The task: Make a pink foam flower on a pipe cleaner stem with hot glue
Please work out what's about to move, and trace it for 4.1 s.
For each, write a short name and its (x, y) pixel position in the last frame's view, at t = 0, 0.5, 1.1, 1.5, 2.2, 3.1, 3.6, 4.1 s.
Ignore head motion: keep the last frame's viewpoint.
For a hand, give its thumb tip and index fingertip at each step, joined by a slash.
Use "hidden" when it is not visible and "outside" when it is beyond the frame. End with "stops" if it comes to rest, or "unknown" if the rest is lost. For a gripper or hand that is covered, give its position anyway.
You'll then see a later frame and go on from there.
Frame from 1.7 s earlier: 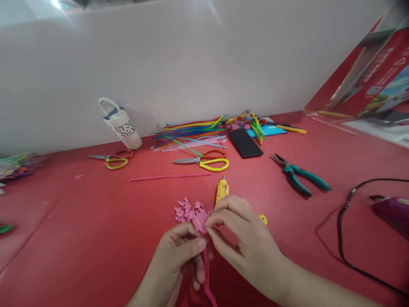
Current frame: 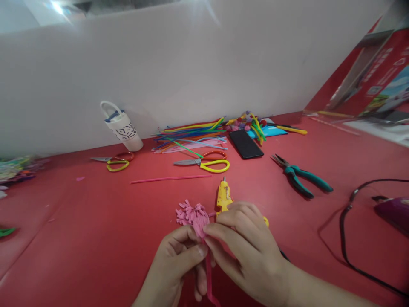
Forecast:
pink foam flower on pipe cleaner stem: (202, 230) (201, 231) (201, 230) (201, 230) (201, 232) (185, 217) (180, 213) (176, 210)
yellow hot glue gun: (224, 198) (224, 198) (224, 198) (224, 198) (224, 198) (224, 204) (228, 205) (228, 250)
left hand: (210, 242)/(207, 247) (210, 243)/(205, 247) (210, 243)/(204, 249) (210, 242)/(204, 248) (211, 243)/(206, 249) (190, 225)/(186, 233) (184, 222)/(178, 226) (181, 218)/(177, 225)
right hand: (213, 237)/(207, 235) (213, 235)/(206, 233) (216, 233)/(207, 236) (217, 236)/(208, 238) (216, 235)/(209, 237) (233, 212)/(235, 210) (241, 212)/(236, 212) (217, 254)/(219, 252)

